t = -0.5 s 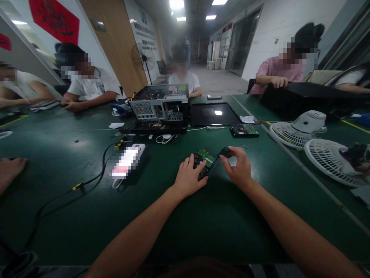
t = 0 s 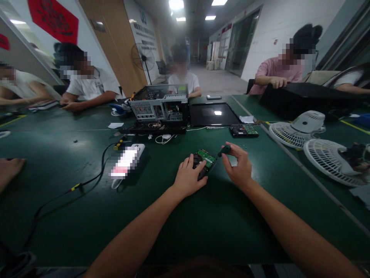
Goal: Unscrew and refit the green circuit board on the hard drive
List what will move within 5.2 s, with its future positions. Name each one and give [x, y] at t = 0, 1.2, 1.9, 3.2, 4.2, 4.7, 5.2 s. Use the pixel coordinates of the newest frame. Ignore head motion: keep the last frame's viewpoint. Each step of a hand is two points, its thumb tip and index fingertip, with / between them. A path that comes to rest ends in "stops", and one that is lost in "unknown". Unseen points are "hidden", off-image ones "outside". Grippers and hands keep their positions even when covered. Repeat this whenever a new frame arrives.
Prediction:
hard drive with green circuit board: [203, 164] [203, 164] [199, 165] [200, 165] [205, 168] [205, 167] [209, 173]
left hand: [206, 177]/[206, 161] [206, 177]/[205, 161] [160, 148]/[143, 141] [188, 155]/[190, 158] [193, 160]/[194, 158] [200, 151]/[200, 149] [198, 161]/[198, 161]

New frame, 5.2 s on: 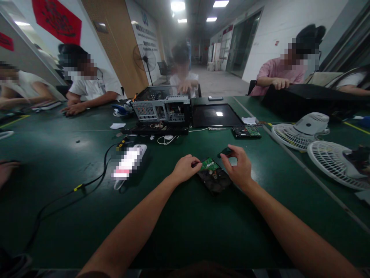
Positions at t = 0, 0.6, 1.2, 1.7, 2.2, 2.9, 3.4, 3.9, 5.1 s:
hard drive with green circuit board: [213, 175] [217, 178] [213, 173] [210, 167] [210, 167] [210, 164] [213, 165] [212, 169] [211, 169]
green-handled screwdriver: [223, 154] [220, 153] [217, 147] [215, 144] [215, 146] [215, 146] [215, 147] [212, 147] [211, 148]
left hand: [202, 163]/[201, 163] [203, 171]/[208, 165] [205, 186]/[206, 164] [205, 181]/[204, 160] [204, 179]/[204, 160] [206, 177]/[205, 159] [204, 167]/[205, 159] [201, 166]/[203, 155] [201, 166]/[201, 157]
right hand: [223, 156]/[229, 145] [219, 155]/[225, 145] [215, 146]/[222, 138] [214, 143]/[220, 136] [219, 147]/[222, 139] [221, 147]/[222, 138] [221, 149]/[221, 140] [216, 146]/[214, 139] [217, 143]/[213, 142]

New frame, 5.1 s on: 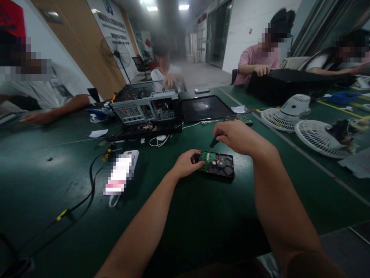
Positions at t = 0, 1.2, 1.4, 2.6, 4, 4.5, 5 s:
right hand: [220, 137]/[215, 137] [214, 139]/[214, 139] [212, 138]/[217, 139] [210, 136]/[211, 139] [213, 142]/[210, 138] unknown

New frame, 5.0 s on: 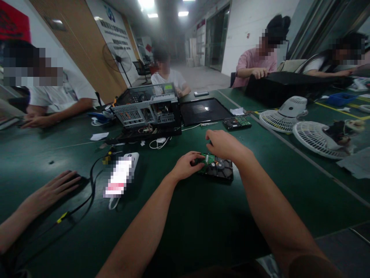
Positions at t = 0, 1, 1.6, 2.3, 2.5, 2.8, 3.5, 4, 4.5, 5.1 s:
green-handled screwdriver: hidden [211, 143] [211, 144] [211, 143] [211, 141] [219, 136] [250, 143] [241, 140] [242, 144] [242, 144]

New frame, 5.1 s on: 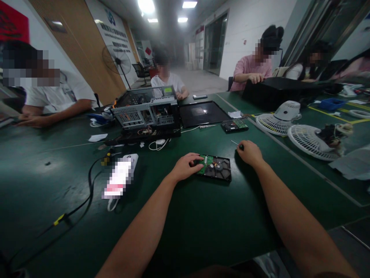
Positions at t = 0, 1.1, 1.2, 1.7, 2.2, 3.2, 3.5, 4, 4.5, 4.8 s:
green-handled screwdriver: [239, 146] [216, 157] [216, 157] [217, 157] [232, 148] [235, 144] [232, 142] [231, 139] [227, 139] [227, 139]
left hand: [202, 166]/[204, 160] [202, 166]/[204, 160] [202, 166]/[204, 160] [202, 166]/[204, 160] [201, 164]/[200, 154] [202, 180]/[206, 160] [204, 178]/[207, 159] stops
right hand: [237, 147]/[238, 147] [215, 160]/[211, 159] [215, 160]/[211, 159] [216, 160]/[212, 159] [226, 152]/[229, 155] [228, 147]/[230, 150] [230, 148]/[229, 138] [226, 141]/[232, 133] [224, 141]/[234, 129] [224, 141]/[234, 130]

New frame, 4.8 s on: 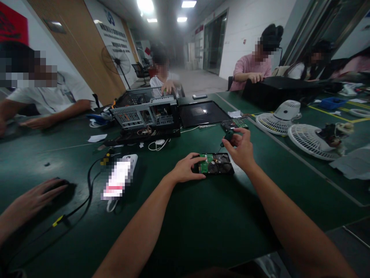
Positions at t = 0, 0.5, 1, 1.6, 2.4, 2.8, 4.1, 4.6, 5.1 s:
green-handled screwdriver: [227, 139] [226, 139] [224, 140] [221, 143] [221, 143] [221, 142] [220, 143] stops
right hand: [224, 140]/[234, 130] [223, 140]/[232, 131] [222, 141]/[230, 132] [219, 143]/[227, 135] [219, 144]/[226, 135] [221, 143]/[225, 134] [220, 144]/[223, 138] stops

